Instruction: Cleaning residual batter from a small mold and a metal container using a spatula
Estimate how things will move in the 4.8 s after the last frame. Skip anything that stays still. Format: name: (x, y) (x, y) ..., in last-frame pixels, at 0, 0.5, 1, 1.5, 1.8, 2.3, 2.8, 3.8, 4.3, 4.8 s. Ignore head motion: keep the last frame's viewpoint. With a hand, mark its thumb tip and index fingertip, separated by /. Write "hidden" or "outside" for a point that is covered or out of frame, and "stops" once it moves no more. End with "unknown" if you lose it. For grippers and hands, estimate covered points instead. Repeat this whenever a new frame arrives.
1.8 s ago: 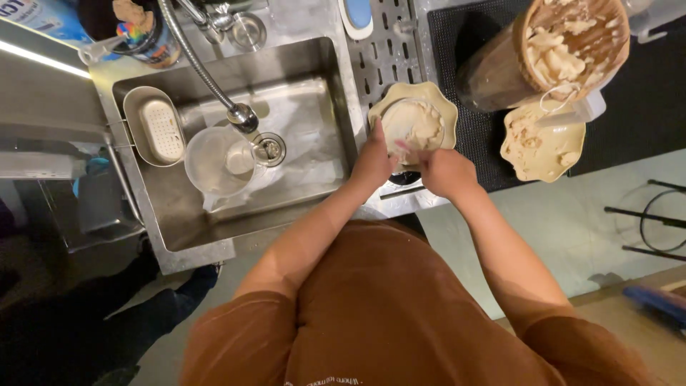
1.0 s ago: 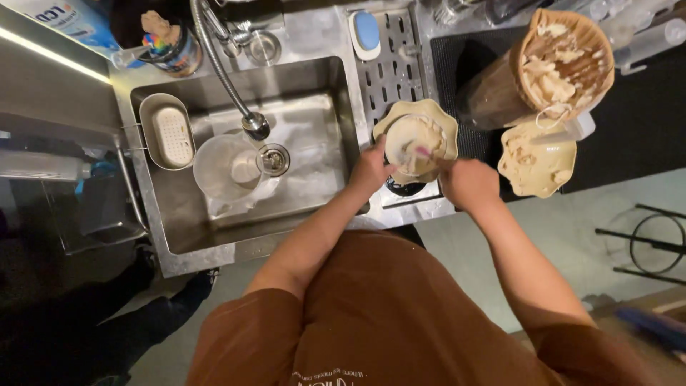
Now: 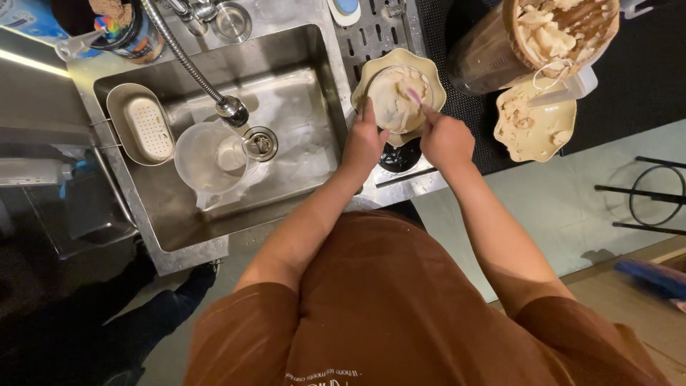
pink-handled silicone spatula: (421, 104) (411, 97) (400, 116) (413, 97) (414, 112) (394, 109) (414, 116) (406, 130) (426, 108) (397, 120)
left hand: (388, 133)/(367, 100) (387, 136)/(370, 87) (392, 137)/(367, 91) (395, 137)/(366, 92) (396, 136)/(366, 90) (396, 136)/(367, 91) (396, 136)/(366, 90) (397, 135)/(367, 91) (398, 138)/(366, 110) (393, 136)/(370, 115)
right hand: (427, 124)/(422, 114) (415, 114)/(410, 105) (410, 127)/(403, 120) (422, 120)/(416, 108) (423, 127)/(421, 129) (402, 129)/(399, 124) (419, 132)/(417, 133) (417, 144)/(406, 132) (425, 128)/(423, 126) (404, 136)/(401, 134)

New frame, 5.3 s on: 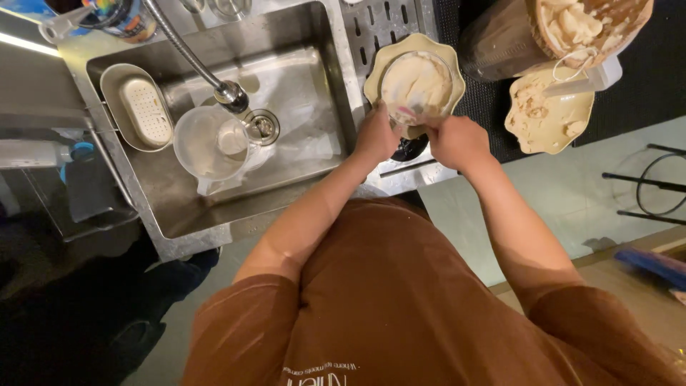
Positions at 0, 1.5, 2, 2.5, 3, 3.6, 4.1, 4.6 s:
pink-handled silicone spatula: (417, 116) (431, 116) (430, 97) (418, 128) (429, 118) (406, 120) (428, 114) (425, 95)
round metal sieve: (416, 86) (415, 98) stops
yellow scalloped bowl: (415, 83) (411, 96) stops
left hand: (402, 126)/(380, 102) (397, 138)/(390, 74) (398, 136)/(384, 76) (396, 137)/(387, 74) (400, 137)/(387, 79) (403, 135)/(385, 74) stops
right hand: (427, 129)/(424, 127) (440, 131)/(433, 128) (435, 114)/(429, 105) (443, 140)/(442, 140) (438, 134)/(436, 136) (416, 135)/(412, 131) (434, 132)/(430, 127) (429, 120)/(428, 116)

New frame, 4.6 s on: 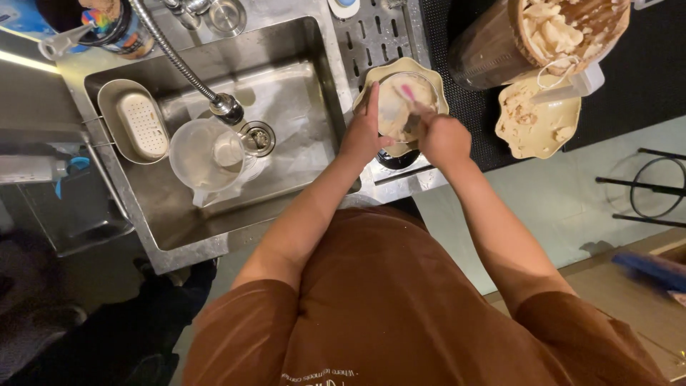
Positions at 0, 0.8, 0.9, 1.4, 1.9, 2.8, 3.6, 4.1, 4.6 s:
pink-handled silicone spatula: (415, 102) (413, 131) (434, 110) (412, 123) (423, 100) (415, 114) (419, 124) (426, 119) (413, 119)
yellow scalloped bowl: (402, 105) (402, 103) (403, 103) (403, 92) (401, 99) (400, 114) (407, 119) (409, 113) (409, 111)
left hand: (395, 141)/(374, 81) (395, 139)/(375, 80) (396, 140)/(375, 85) (402, 133)/(374, 90) (394, 138)/(371, 91) (402, 147)/(389, 79) (406, 163)/(392, 83) (408, 154)/(388, 89) (407, 153)/(380, 104)
right hand: (419, 125)/(419, 122) (420, 150)/(420, 149) (436, 132)/(434, 133) (418, 143)/(415, 134) (427, 124)/(425, 114) (418, 142)/(413, 128) (429, 150)/(422, 146) (435, 141)/(426, 127) (415, 144)/(411, 141)

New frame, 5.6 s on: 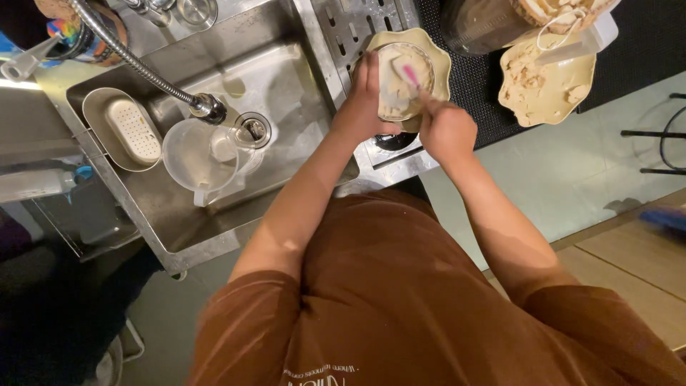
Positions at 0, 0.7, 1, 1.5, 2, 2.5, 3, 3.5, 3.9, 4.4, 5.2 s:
pink-handled silicone spatula: (417, 85) (418, 98) (415, 105) (410, 98) (405, 110) (404, 111) (412, 122) (416, 107) (411, 131) (427, 105) (399, 122)
round metal sieve: (400, 80) (399, 85) (399, 85) (397, 91) (401, 88) (404, 101) (406, 91) (408, 90) (406, 101) (408, 94) (401, 97)
yellow scalloped bowl: (403, 79) (403, 85) (402, 84) (401, 89) (403, 86) (407, 98) (409, 86) (411, 83) (408, 98) (408, 89) (400, 95)
left hand: (403, 133)/(370, 52) (388, 129)/(368, 51) (390, 126)/(368, 67) (387, 135)/(372, 73) (396, 137)/(376, 58) (396, 146)/(376, 76) (403, 135)/(373, 72) (402, 137)/(394, 53) (413, 145)/(394, 67) (408, 138)/(391, 62) (394, 144)/(375, 63)
right hand: (426, 110)/(420, 95) (441, 124)/(430, 117) (427, 129)/(416, 117) (422, 134)/(412, 102) (421, 128)/(430, 139) (420, 142)/(405, 118) (434, 136)/(425, 132) (432, 140)/(413, 108) (416, 144)/(427, 145) (432, 145)/(426, 111) (414, 138)/(400, 130)

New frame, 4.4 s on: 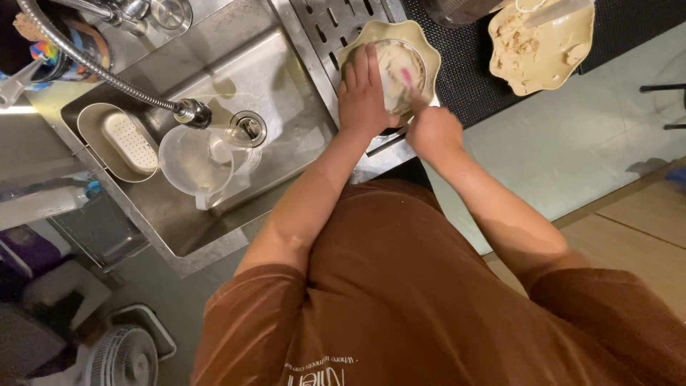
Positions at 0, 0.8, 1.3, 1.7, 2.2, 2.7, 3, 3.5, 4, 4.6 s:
pink-handled silicone spatula: (411, 87) (383, 108) (410, 69) (402, 63) (405, 112) (409, 89) (432, 90) (414, 79) (417, 89) (431, 74)
round metal sieve: (390, 77) (383, 82) (377, 68) (381, 68) (390, 84) (394, 87) (397, 92) (395, 84) (388, 79) (392, 78)
yellow scalloped bowl: (390, 73) (378, 83) (376, 64) (406, 49) (418, 68) (416, 77) (418, 86) (423, 74) (419, 70) (438, 72)
left hand: (397, 123)/(368, 47) (382, 130)/(352, 50) (395, 109)/(340, 51) (407, 107)/(342, 53) (408, 129)/(357, 63) (403, 133)/(364, 60) (399, 136)/(373, 63) (414, 124)/(368, 56) (420, 114)/(361, 54) (418, 115)/(367, 50)
right hand: (420, 128)/(411, 93) (399, 123)/(386, 116) (433, 99)/(410, 73) (425, 87)/(402, 65) (437, 113)/(423, 116) (447, 90)/(435, 92) (468, 92)/(428, 95) (444, 101)/(441, 105) (449, 102)/(407, 87) (453, 81)/(437, 75)

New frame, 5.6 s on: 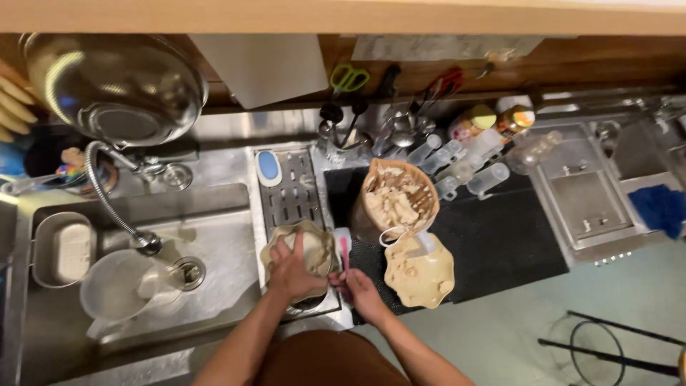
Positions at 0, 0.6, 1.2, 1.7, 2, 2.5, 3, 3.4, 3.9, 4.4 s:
pink-handled silicone spatula: (345, 255) (343, 228) (326, 231) (327, 250) (334, 248) (335, 235) (426, 217) (425, 207) (448, 226) (470, 225)
round metal sieve: (302, 255) (285, 229) (283, 234) (281, 234) (279, 236) (297, 248) (294, 255) (304, 252) stops
left hand: (327, 284)/(300, 229) (271, 243)/(277, 203) (250, 233)/(282, 230) (243, 233)/(280, 224) (237, 243)/(273, 229) (273, 261)/(297, 253) (298, 267)/(274, 229) (321, 267)/(278, 228) (325, 289)/(305, 233) (333, 280)/(309, 232)
right hand: (347, 273)/(341, 279) (347, 251)/(334, 256) (333, 254)/(322, 262) (332, 273)/(323, 282) (342, 273)/(330, 282) (342, 261)/(332, 272) (433, 244)/(426, 234) (436, 218)/(437, 207) (466, 233)/(463, 223) (450, 227)/(452, 237)

